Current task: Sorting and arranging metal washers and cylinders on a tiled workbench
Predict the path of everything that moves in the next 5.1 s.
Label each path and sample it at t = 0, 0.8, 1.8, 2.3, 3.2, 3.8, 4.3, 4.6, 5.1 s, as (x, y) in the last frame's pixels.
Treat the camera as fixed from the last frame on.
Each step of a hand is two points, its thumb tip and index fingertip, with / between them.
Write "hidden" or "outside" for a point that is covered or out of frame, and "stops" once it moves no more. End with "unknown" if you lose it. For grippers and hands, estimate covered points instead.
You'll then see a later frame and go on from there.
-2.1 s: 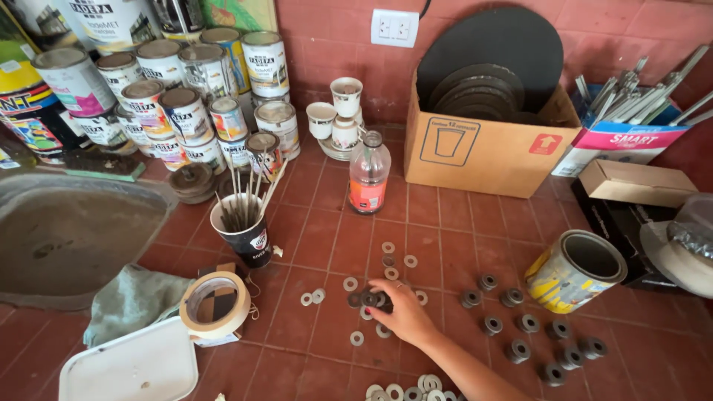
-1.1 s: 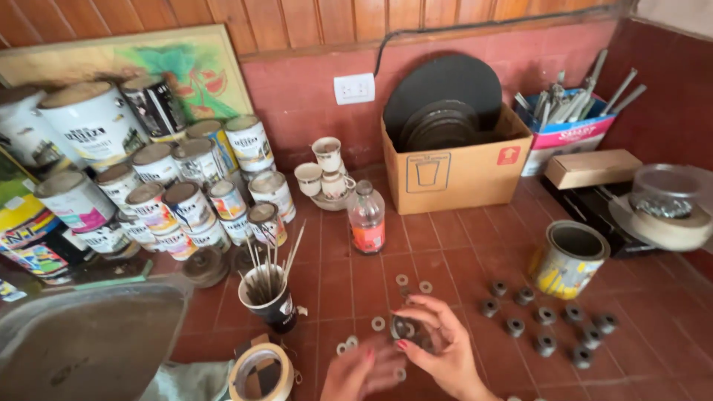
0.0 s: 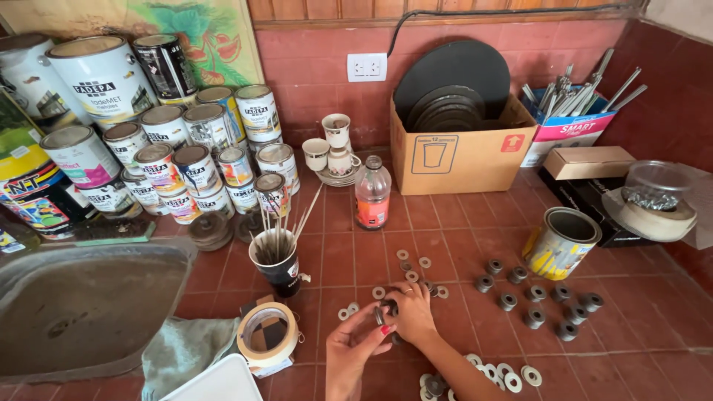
stack of dark metal washers: (379, 317) (421, 314) (390, 327) (375, 319) (387, 316) (402, 318) (392, 315) (386, 319) (387, 321)
dark metal washer: (390, 306) (432, 314) hidden hidden hidden hidden hidden hidden hidden
dark metal washer: hidden hidden (416, 288) (401, 300) (395, 314) hidden hidden hidden hidden
left hand: (388, 326)/(379, 302) (419, 321)/(418, 308) (402, 336)/(393, 315) (384, 332)/(377, 309) (391, 326)/(391, 309) (414, 335)/(408, 306) (403, 328)/(396, 305) stops
right hand: (382, 309)/(384, 301) (434, 329)/(434, 284) (433, 299)/(427, 277) (393, 304)/(399, 292) (394, 331)/(404, 286) (409, 332)/(393, 308) (424, 293)/(423, 285) (408, 277)/(418, 264) (402, 271)/(405, 260)

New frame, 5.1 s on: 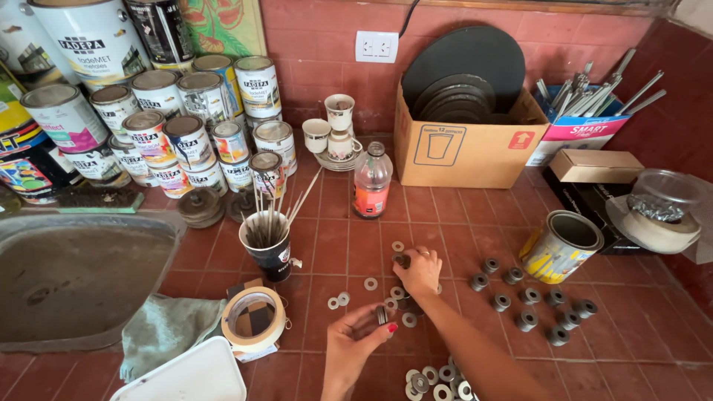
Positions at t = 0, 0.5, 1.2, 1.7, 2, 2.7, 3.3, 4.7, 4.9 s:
stack of dark metal washers: (381, 315) (383, 305) (410, 314) (389, 304) (385, 311) (377, 309) (386, 304) (391, 306) (390, 310)
dark metal washer: (402, 261) (422, 260) hidden hidden hidden hidden hidden hidden hidden
dark metal washer: hidden hidden hidden (403, 283) (403, 283) (407, 279) (420, 292) hidden hidden
left hand: (395, 328)/(388, 303) (394, 318)/(389, 295) (419, 333)/(414, 302) (403, 324)/(392, 290) (397, 327)/(386, 296) (392, 324)/(379, 294) (399, 320)/(392, 292) (402, 323)/(396, 295) (402, 325)/(396, 298)
right hand: (397, 263)/(402, 251) (416, 269)/(435, 258) (407, 330)/(406, 299) (437, 291)/(435, 259) (419, 285)/(412, 279) (399, 280)/(405, 267) (413, 305)/(443, 263) (440, 271)/(442, 259) (415, 283)/(430, 272)

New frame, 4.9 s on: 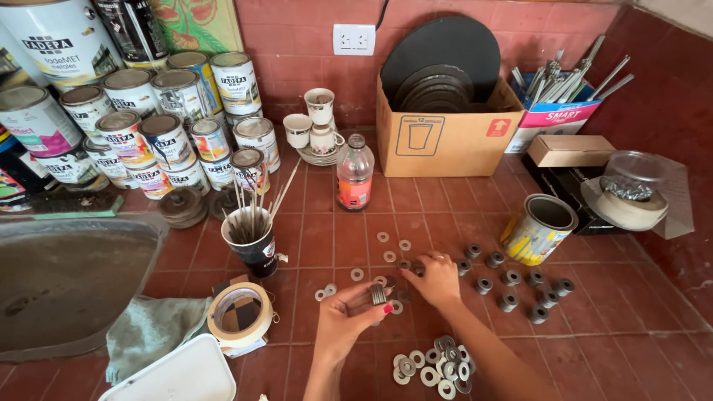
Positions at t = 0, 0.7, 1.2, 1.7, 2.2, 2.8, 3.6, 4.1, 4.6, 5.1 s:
stack of dark metal washers: (378, 294) (373, 294) (378, 290) (393, 298) (389, 295) (377, 297) (377, 288) (382, 292) (397, 301) (390, 296)
dark metal washer: (404, 265) (395, 249) (392, 284) hidden hidden hidden hidden hidden hidden hidden
left hand: (390, 308)/(383, 283) (386, 306)/(380, 282) (385, 299)/(386, 279) (401, 313)/(399, 288) (402, 312)/(398, 289) (391, 311)/(384, 287) (389, 301)/(385, 281) (393, 307)/(389, 282) (406, 318)/(407, 293) (402, 314)/(398, 287)
right hand: (403, 270)/(417, 258) (395, 257)/(402, 243) (395, 299)/(393, 273) (390, 317)/(381, 283) (419, 302)/(411, 267) (401, 276)/(411, 264) (403, 291)/(403, 264) (393, 310)/(388, 281) (392, 316)/(386, 288) (412, 272)/(414, 257)

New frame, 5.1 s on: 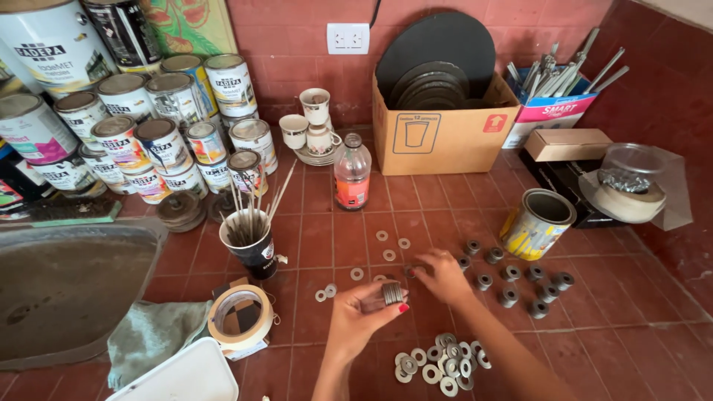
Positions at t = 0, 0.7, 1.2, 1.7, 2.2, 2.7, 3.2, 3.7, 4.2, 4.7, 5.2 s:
stack of dark metal washers: (392, 293) (374, 286) (383, 286) (387, 288) (376, 281) (357, 290) (342, 295) (349, 297) (364, 309) (386, 315) (409, 329)
dark metal washer: (410, 271) (403, 261) (395, 287) hidden hidden hidden hidden hidden hidden hidden hidden
dark metal washer: hidden hidden hidden hidden hidden (391, 291) (394, 279) (403, 269) (371, 308) hidden hidden
left hand: (404, 311)/(399, 284) (387, 297)/(382, 276) (391, 298)/(394, 280) (389, 296)/(396, 285) (383, 290)/(384, 276) (371, 300)/(361, 278) (357, 304)/(349, 284) (362, 307)/(362, 289) (369, 311)/(378, 305) (381, 316)/(387, 312) (394, 351)/(416, 351)
right hand: (413, 269)/(415, 254) (399, 270)/(408, 251) (397, 302)/(395, 274) (387, 303)/(373, 278) (402, 292)/(379, 266) (384, 288)/(383, 275) (391, 288)/(389, 263) (405, 284)/(435, 244) (377, 322)/(375, 286) (382, 333)/(362, 313) (410, 339)/(396, 326)

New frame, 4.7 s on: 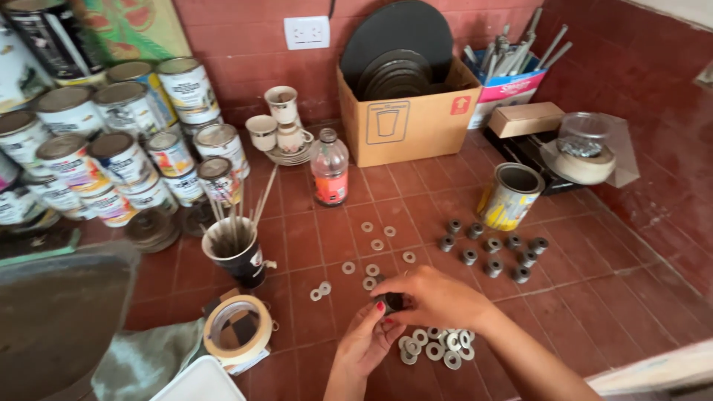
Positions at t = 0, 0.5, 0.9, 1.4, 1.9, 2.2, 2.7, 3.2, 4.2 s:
stack of dark metal washers: (393, 301) (418, 310) (457, 269) (450, 266) (449, 268) (449, 268) (463, 264) stops
gray metal washer: hidden (398, 282) (398, 282) (398, 282) (398, 282) (398, 282) (399, 283) (394, 285) (373, 300)
left hand: (384, 303)/(389, 299) (402, 335)/(421, 331) (346, 363)/(353, 348) (326, 380)/(331, 367) (327, 394)/(351, 370) outside/(352, 375) outside/(347, 382) outside/(339, 389) (366, 303)/(382, 295)
right hand: (395, 318)/(373, 302) (419, 320)/(404, 309) (458, 281)/(449, 270) (456, 273)/(445, 266) (455, 273)/(447, 267) (455, 274)/(446, 265) (392, 290)/(392, 274) (386, 292)/(387, 275) (418, 279)/(406, 266)

